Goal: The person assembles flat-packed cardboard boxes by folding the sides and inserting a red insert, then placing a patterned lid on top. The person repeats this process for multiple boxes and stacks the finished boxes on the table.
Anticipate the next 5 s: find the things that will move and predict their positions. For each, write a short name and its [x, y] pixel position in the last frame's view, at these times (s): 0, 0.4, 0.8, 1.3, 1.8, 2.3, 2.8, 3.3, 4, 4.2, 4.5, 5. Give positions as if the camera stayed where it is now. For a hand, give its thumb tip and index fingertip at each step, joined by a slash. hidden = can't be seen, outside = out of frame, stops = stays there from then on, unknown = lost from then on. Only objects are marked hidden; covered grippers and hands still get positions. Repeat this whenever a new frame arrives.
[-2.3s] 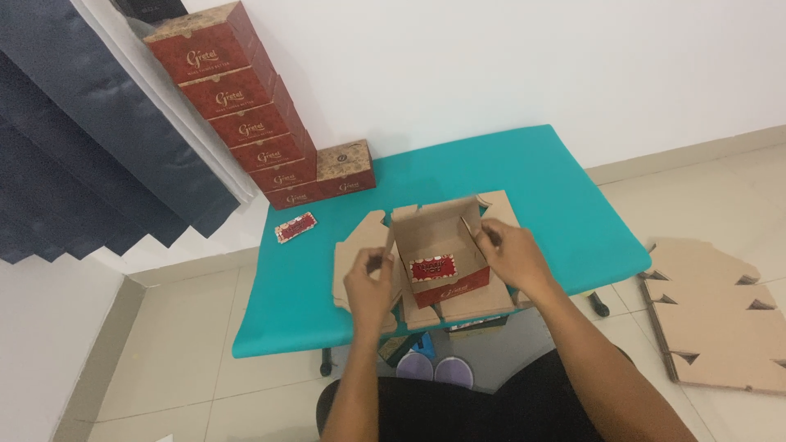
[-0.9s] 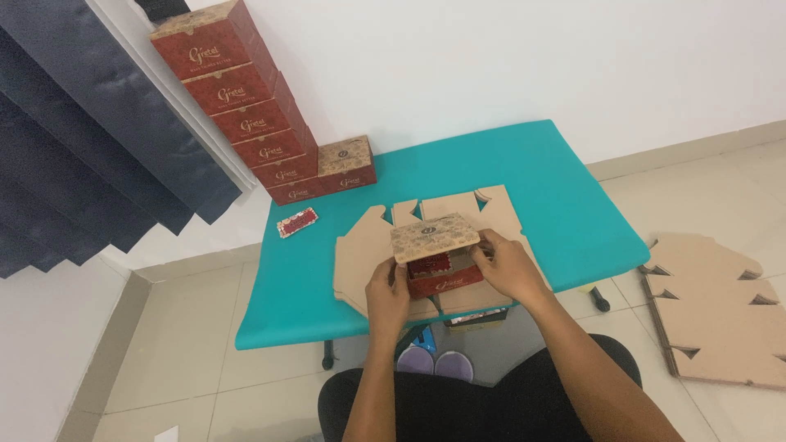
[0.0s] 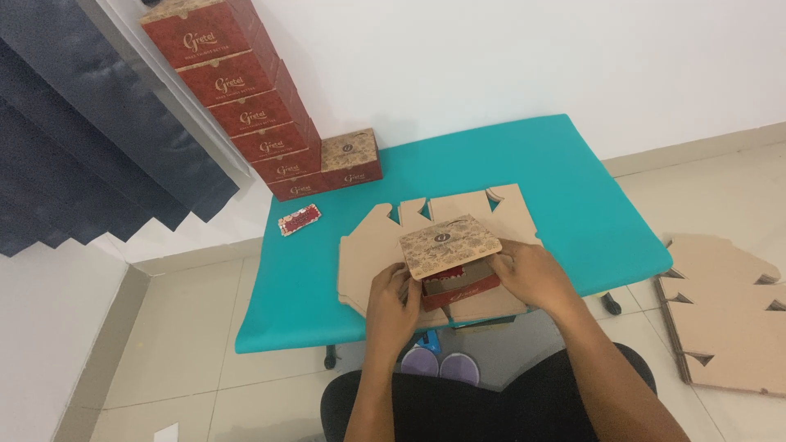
red cardboard box with patterned lid: [452, 260] [451, 254] [447, 250] [444, 250] [346, 137] stops
red cardboard box with patterned lid: [424, 219] [424, 219] [424, 219] [424, 219] [424, 219] [424, 219] [424, 219] [424, 219] [424, 219] [447, 253] [446, 255] [450, 259]
left hand: [419, 273]/[413, 269] [421, 270]/[414, 244] [422, 284]/[422, 262] [422, 284]/[405, 254] [317, 159]/[297, 154] [359, 188]/[342, 169] [291, 177]/[249, 175] [284, 175]/[252, 165] [377, 293]/[368, 254] [405, 331]/[406, 297] [404, 326]/[404, 311] [420, 332]/[416, 294]
right hand: [488, 252]/[491, 248] [487, 246]/[470, 225] [488, 263]/[474, 245] [489, 265]/[487, 233] [375, 143]/[392, 123] [366, 159]/[375, 148] [442, 171]/[444, 158] [518, 180]/[518, 172] [531, 282]/[514, 233] [544, 317]/[520, 270] [538, 298]/[516, 275] [539, 250]/[519, 241]

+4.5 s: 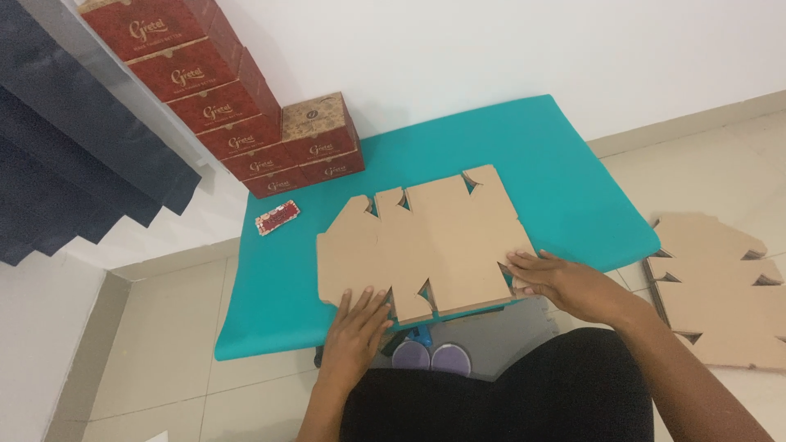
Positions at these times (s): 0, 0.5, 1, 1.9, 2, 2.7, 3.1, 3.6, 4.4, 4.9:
red cardboard box with patterned lid: [430, 248] [434, 254] [434, 242] [428, 246] [428, 245] [428, 243] [430, 244] [449, 244] [417, 243] [403, 241]
left hand: [390, 323]/[389, 308] [405, 331]/[400, 290] [433, 275]/[441, 272] [437, 360]/[425, 269] [414, 354]/[410, 301] [436, 286]/[434, 283] [450, 294]/[448, 277] [454, 316]/[433, 245] [415, 289]/[412, 287] [394, 302]/[391, 296]
right hand: [525, 288]/[503, 265] [524, 240]/[504, 230] [524, 228]/[514, 221] [478, 271]/[462, 261] [476, 267]/[469, 263] [453, 277]/[448, 282] [461, 278]/[456, 281] [435, 298]/[423, 258] [470, 298]/[439, 270] [423, 263]/[422, 273]

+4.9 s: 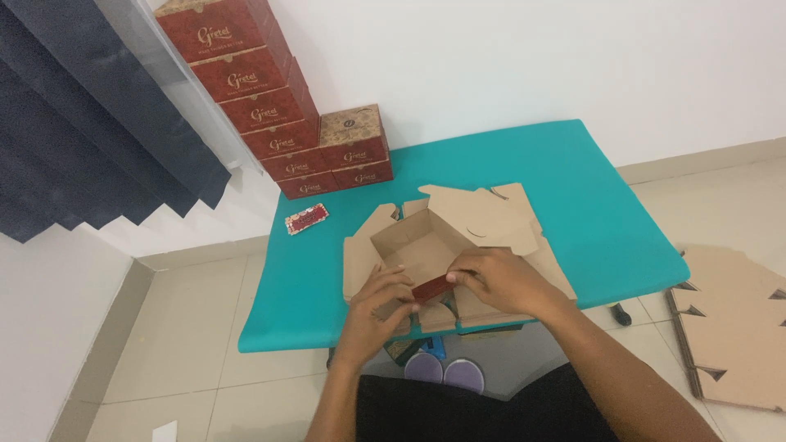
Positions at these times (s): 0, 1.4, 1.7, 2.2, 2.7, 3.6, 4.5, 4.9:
red cardboard box with patterned lid: [436, 246] [437, 243] [436, 241] [447, 245] [444, 230] stops
small red insert card: [307, 219] [307, 219] [307, 219] [307, 219] [307, 219] [307, 208] [451, 238] [444, 243]
left hand: [419, 305]/[417, 300] [432, 286]/[432, 280] [435, 279]/[434, 271] [395, 245]/[387, 230] [401, 187]/[391, 187] [299, 228]/[298, 224] [438, 246]/[437, 246] [393, 186]/[387, 181]
right hand: [450, 270]/[448, 280] [465, 275]/[461, 269] [458, 259]/[454, 253] [493, 255]/[477, 252] [493, 210]/[506, 182] [526, 195]/[524, 178] [528, 194]/[519, 183] [517, 177]/[509, 185]

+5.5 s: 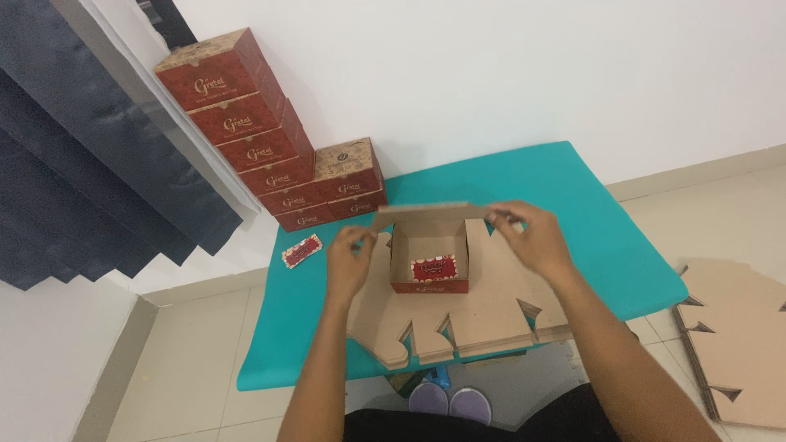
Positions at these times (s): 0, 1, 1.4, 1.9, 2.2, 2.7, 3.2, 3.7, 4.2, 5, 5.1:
red cardboard box with patterned lid: [431, 254] [430, 265] [434, 261] [433, 260] [432, 259] [433, 257] [438, 258] [448, 256] stops
left hand: [372, 233]/[376, 231] [406, 275]/[382, 251] [407, 275]/[406, 254] [407, 280]/[409, 264] [403, 276]/[393, 254] [406, 275]/[402, 254] [413, 287]/[404, 260] [431, 295]/[420, 259] [428, 288]/[392, 245] [426, 293]/[416, 261] [426, 292]/[417, 260]
right hand: [495, 217]/[490, 207] [479, 268]/[474, 235] [462, 270]/[452, 252] [465, 273]/[454, 258] [464, 271]/[455, 249] [464, 272]/[456, 253] [476, 259]/[464, 247] [484, 254]/[474, 241] [461, 285]/[455, 265] stops

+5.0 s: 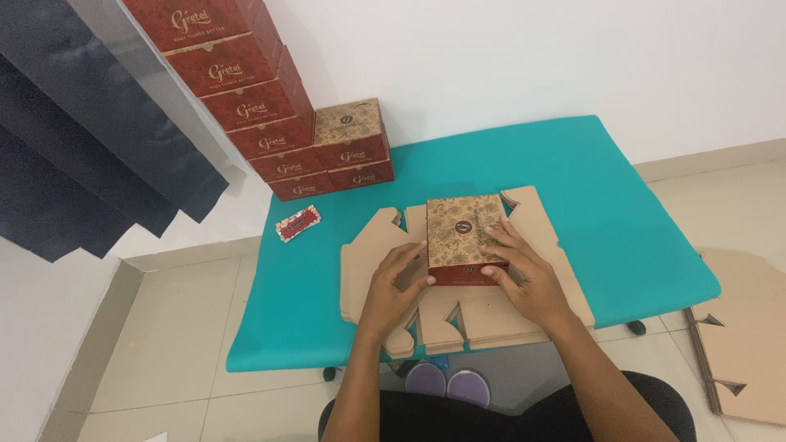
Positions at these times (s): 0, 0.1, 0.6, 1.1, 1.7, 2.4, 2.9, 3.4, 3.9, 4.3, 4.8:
red cardboard box with patterned lid: [467, 238] [464, 238] [455, 237] [450, 241] [446, 252] [451, 239] [450, 238] [451, 238] [458, 239] [451, 255] [449, 256]
left hand: [436, 278]/[427, 241] [437, 277]/[429, 241] [429, 269]/[425, 241] [417, 262]/[417, 246] [442, 277]/[403, 225] [412, 261]/[417, 245] [419, 261]/[407, 233] [420, 256]/[407, 231] [419, 257]/[401, 227] [428, 265]/[405, 230] [425, 265]/[407, 235]
right hand: [481, 267]/[476, 247] [481, 268]/[473, 246] [483, 266]/[482, 245] [476, 275]/[472, 245] [485, 259]/[498, 220] [494, 253]/[489, 240] [491, 253]/[488, 230] [494, 246]/[489, 226] [520, 233]/[506, 219] [511, 234]/[493, 223] [505, 236]/[491, 225]

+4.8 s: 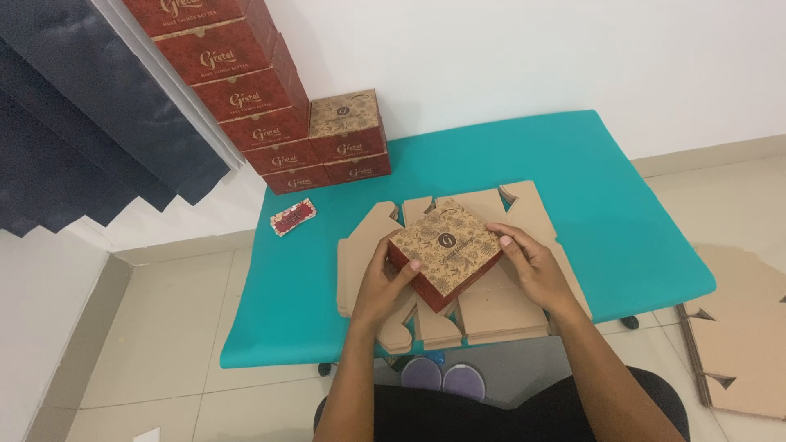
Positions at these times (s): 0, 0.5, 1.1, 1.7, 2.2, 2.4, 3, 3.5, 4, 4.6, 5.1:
red cardboard box with patterned lid: [447, 252] [434, 244] [379, 134] [334, 95] stops
flat cardboard box blank: [474, 295] [474, 295] [474, 295] [474, 295] [456, 252] [484, 281] [502, 300] [538, 315] [522, 285] [539, 289] [535, 290]
left hand: [423, 261]/[405, 230] [403, 259]/[386, 231] [353, 162]/[338, 154] [343, 151]/[322, 125] [453, 352]/[444, 284] [449, 363]/[447, 315] [455, 278]/[451, 274] [478, 290]/[485, 259] [471, 278]/[483, 257] [494, 305]/[489, 295] [482, 299]/[482, 286]
right hand: [504, 232]/[489, 220] [494, 241]/[484, 227] [423, 135]/[424, 133] [361, 109]/[375, 95] [459, 310]/[447, 260] [492, 373]/[479, 302] [478, 269]/[471, 284] [509, 263]/[483, 252] [557, 312]/[540, 303] [514, 290]/[505, 283] [526, 274]/[521, 271]

